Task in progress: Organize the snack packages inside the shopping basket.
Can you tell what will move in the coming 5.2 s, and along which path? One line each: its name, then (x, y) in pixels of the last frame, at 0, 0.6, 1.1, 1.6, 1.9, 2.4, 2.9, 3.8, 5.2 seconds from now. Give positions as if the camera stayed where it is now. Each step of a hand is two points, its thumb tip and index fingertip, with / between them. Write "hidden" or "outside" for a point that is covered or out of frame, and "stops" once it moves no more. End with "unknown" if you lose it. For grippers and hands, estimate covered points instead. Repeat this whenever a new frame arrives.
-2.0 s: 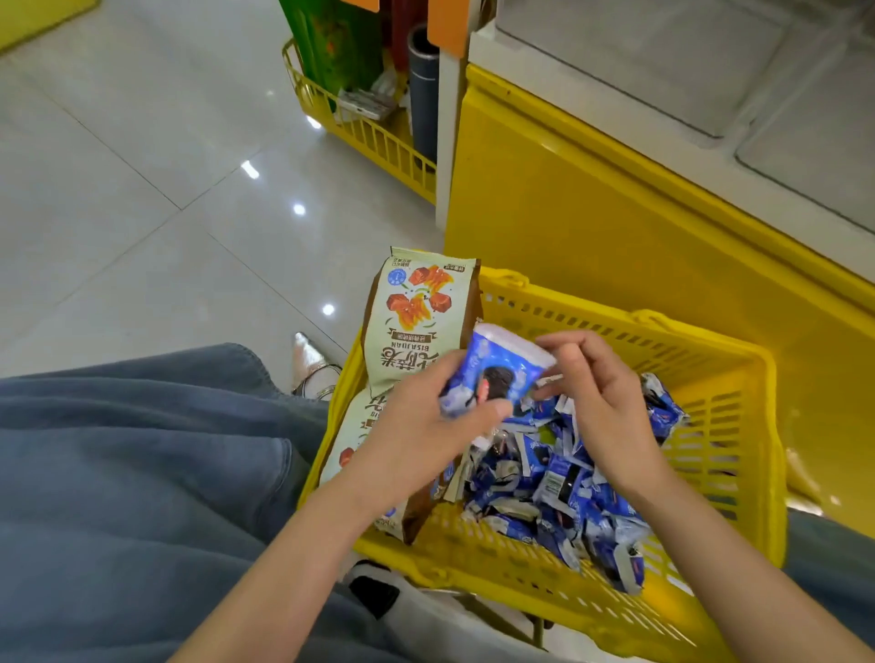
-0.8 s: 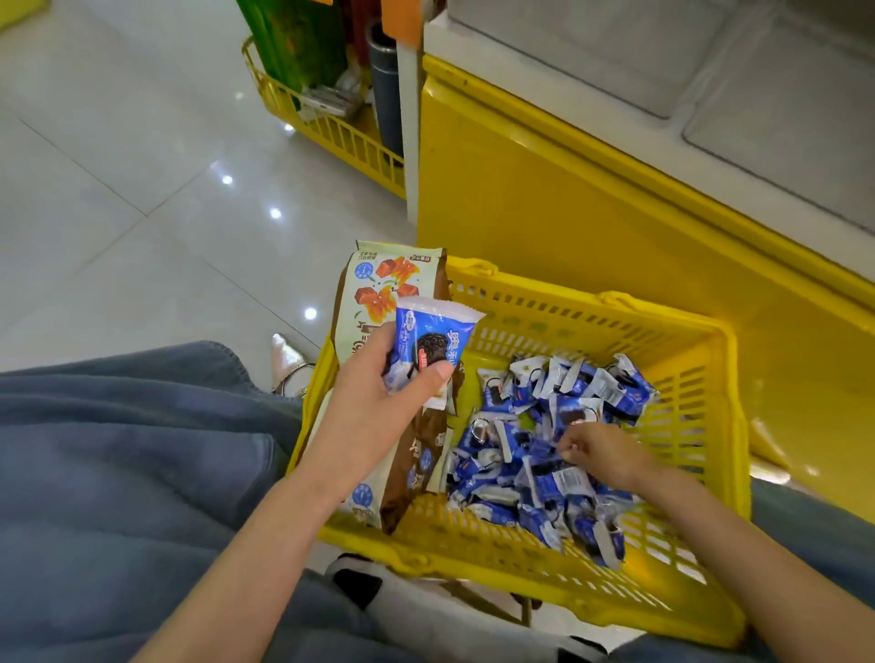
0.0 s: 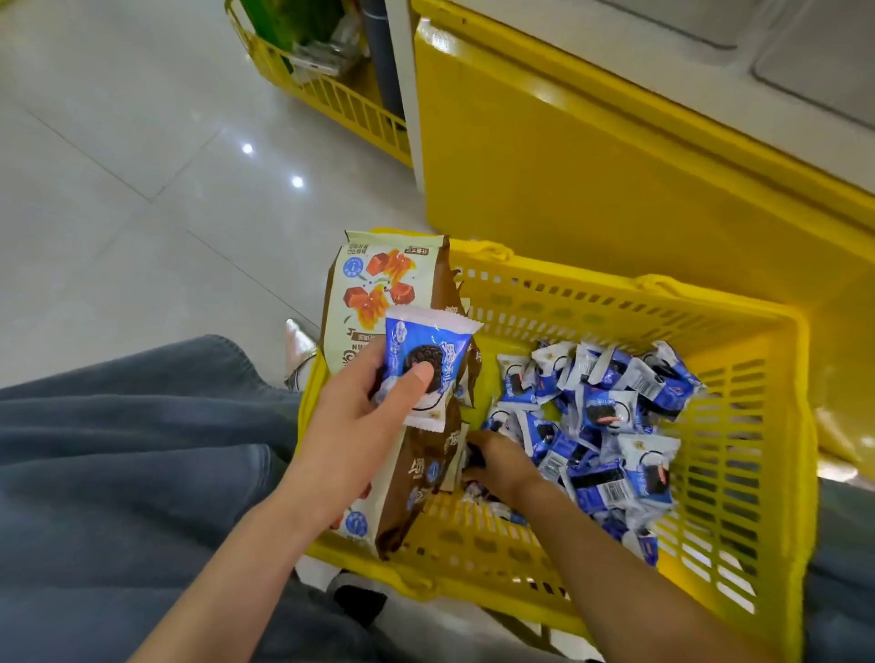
small blue cookie packet: (424, 366) (474, 395) (508, 452) (576, 444) hidden hidden hidden hidden hidden
pile of small blue cookie packets: (591, 437) (596, 445) (603, 494) (592, 515) (567, 460) (595, 437) (593, 443) (618, 508) (601, 442)
left hand: (424, 362)/(432, 346) (476, 392)/(482, 388) (520, 482)/(515, 435) (418, 446)/(429, 410) (331, 400)/(329, 385) (316, 382)/(338, 399) (321, 372)/(345, 391) (549, 465)/(528, 424) (532, 410)/(512, 390)
right hand: (462, 467)/(459, 443) (506, 430)/(510, 437) (650, 377)/(666, 368) (571, 432)/(588, 403) (601, 478)/(592, 440) (477, 482)/(477, 441) (508, 444)/(509, 445) (689, 426)/(682, 429) (630, 424)/(648, 394)

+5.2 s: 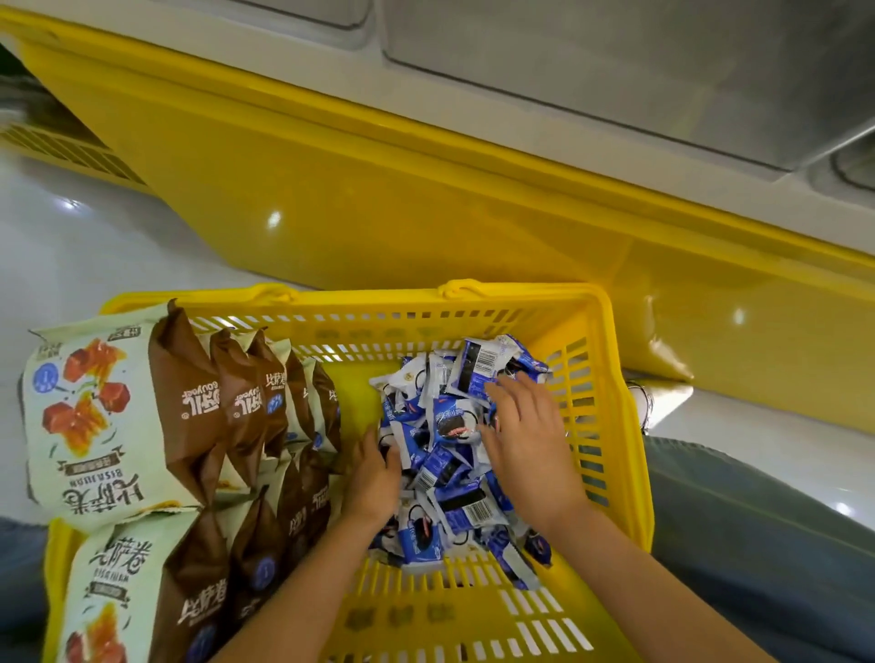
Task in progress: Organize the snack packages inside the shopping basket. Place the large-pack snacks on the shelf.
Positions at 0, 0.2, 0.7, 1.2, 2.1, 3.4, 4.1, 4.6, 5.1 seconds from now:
pile of small blue cookie packets: (454, 458) (459, 437) (466, 429) (464, 428) (473, 411) (489, 385) stops
cream and brown pizza roll bag: (109, 417) (109, 417) (109, 417) (109, 417) (109, 417) outside outside outside (7, 426)
cream and brown pizza roll bag: (137, 595) (137, 595) (137, 595) (137, 595) (137, 595) (137, 595) (149, 627) (177, 586) (360, 449)
left hand: (392, 439)/(373, 420) (403, 482)/(377, 466) (439, 521)/(419, 501) (462, 530)/(455, 523) (435, 552)/(458, 503) outside outside outside outside
right hand: (474, 431)/(485, 393) (441, 532)/(433, 473) (525, 511)/(517, 461) (507, 565)/(525, 554) (507, 537)/(500, 497) outside (51, 649)/(200, 530) (150, 604)/(221, 558) (430, 523)/(391, 430)

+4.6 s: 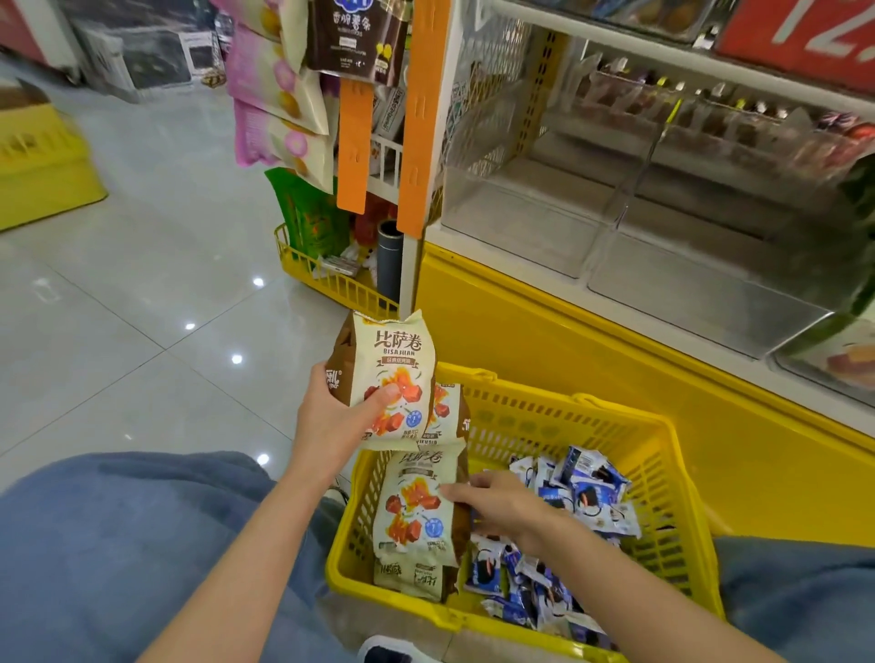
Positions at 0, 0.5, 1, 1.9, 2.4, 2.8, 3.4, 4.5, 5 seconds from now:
cream and brown pizza roll bag: (387, 380) (499, 350) (603, 253) (592, 174) (588, 176) (621, 253) (811, 193) (740, 217) (747, 217)
cream and brown pizza roll bag: (420, 503) (601, 386) (745, 263) (680, 191) stops
left hand: (393, 385)/(355, 360) (509, 352)/(464, 320) (614, 266)/(569, 227) (598, 172)/(566, 158) (592, 164)/(564, 162) (620, 269)/(628, 214) (692, 224)/(689, 191) (676, 247)/(670, 265) (676, 247)/(672, 252)
right hand: (436, 484)/(449, 493) (642, 383)/(604, 390) (773, 262)/(743, 270) (667, 200)/(691, 195) (676, 187)/(693, 193) (663, 197)/(635, 188) (811, 199)/(868, 135) (759, 196)/(764, 157) (716, 242)/(715, 235)

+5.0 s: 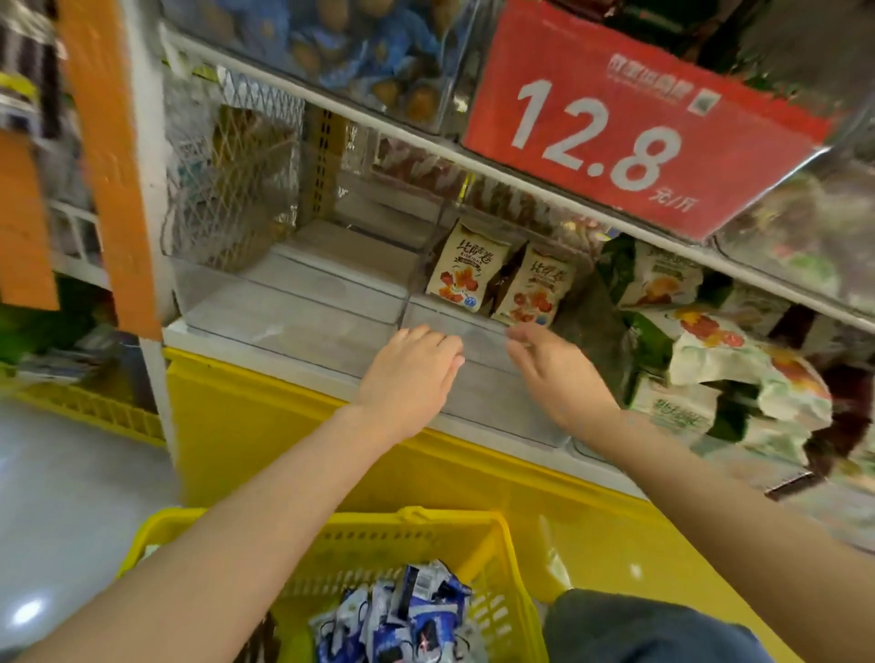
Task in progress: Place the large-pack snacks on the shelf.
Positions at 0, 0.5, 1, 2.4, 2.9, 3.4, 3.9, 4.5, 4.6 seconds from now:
cream and brown pizza roll bag: (202, 628) (202, 628) (226, 605) (171, 576) (96, 555) (99, 582) (135, 578) (182, 595) (182, 603)
left hand: (464, 353)/(464, 353) (213, 520)/(227, 504) outside outside/(56, 634) outside outside (72, 651)/(1, 648) (147, 654)/(91, 632) (149, 659)/(94, 638)
right hand: (503, 341)/(503, 327) (354, 552)/(358, 512) (165, 661)/(188, 630) outside outside/(238, 658) outside outside outside outside

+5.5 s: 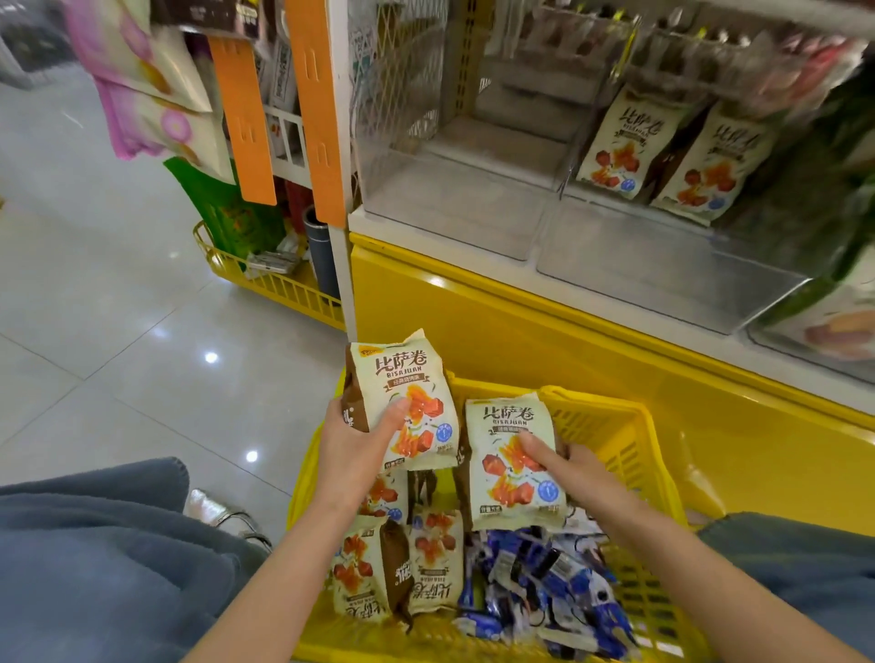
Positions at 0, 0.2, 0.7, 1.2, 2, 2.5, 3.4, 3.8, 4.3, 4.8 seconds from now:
cream and brown pizza roll bag: (403, 402) (443, 357) (507, 220) (524, 185) (550, 256) (753, 169) (720, 199) (716, 185) (706, 194) (706, 194)
cream and brown pizza roll bag: (513, 461) (580, 390) (692, 137) (637, 156) (628, 156) stops
left hand: (402, 395)/(370, 388) (445, 347)/(414, 338) (512, 205)/(482, 181) (521, 155)/(483, 136) (566, 246)/(547, 186) (693, 178)/(666, 97) (645, 223)/(639, 241) (646, 218)/(648, 222) (495, 346)/(507, 334) (321, 457)/(325, 456)
right hand: (517, 439)/(517, 444) (595, 364)/(585, 371) (711, 118)/(738, 119) (634, 165)/(659, 169) (574, 201)/(560, 163) (818, 136)/(836, 108) (726, 145)/(731, 128) (691, 168)/(717, 134) (611, 344)/(617, 317) (404, 475)/(421, 452)

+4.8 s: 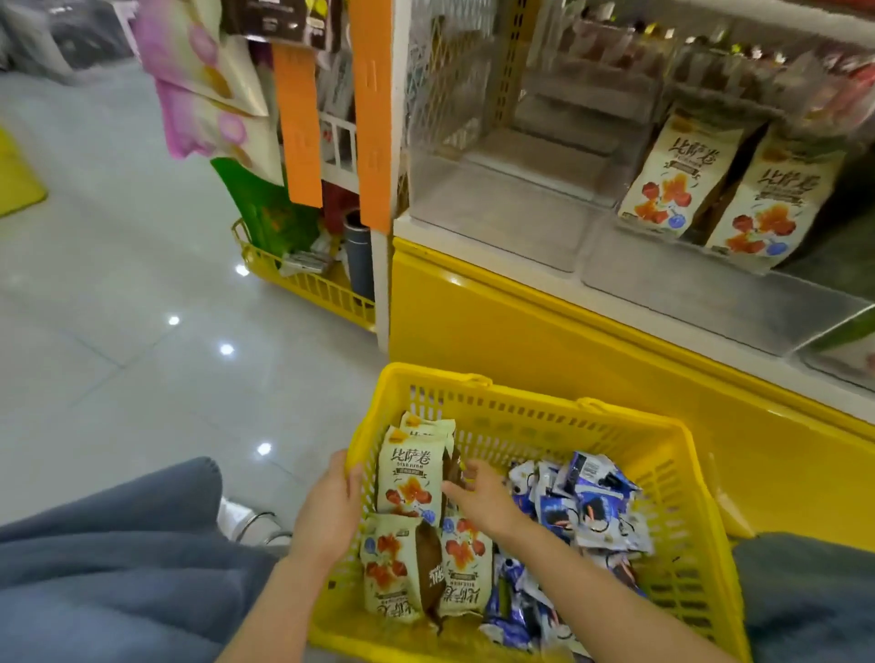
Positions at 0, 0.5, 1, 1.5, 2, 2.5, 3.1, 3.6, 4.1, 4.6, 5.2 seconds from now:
cream and brown pizza roll bag: (413, 474) (421, 476) (438, 448) (403, 438) (378, 434) (390, 444) (379, 432) (468, 349) (578, 262) (591, 236) (598, 278)
cream and brown pizza roll bag: (396, 566) (396, 566) (396, 566) (396, 566) (409, 562) (429, 570) (425, 539) (616, 345) (722, 195) (680, 209) (693, 160)
left hand: (359, 460)/(362, 459) (360, 457)/(359, 458) (373, 426)/(353, 405) (394, 442)/(365, 418) (369, 428)/(333, 419) (382, 434)/(349, 428) (385, 428)/(347, 415) (490, 355)/(435, 320) (606, 257)/(560, 208) (613, 212)/(573, 181) (625, 250)/(592, 228)
right hand: (440, 481)/(455, 460) (407, 479)/(426, 469) (432, 426)/(453, 412) (448, 483)/(454, 467) (417, 562)/(430, 547) (441, 538)/(454, 524) (461, 522)/(471, 539) (686, 307)/(687, 316) (800, 141)/(799, 147) (688, 205)/(735, 171) (695, 158)/(698, 132)

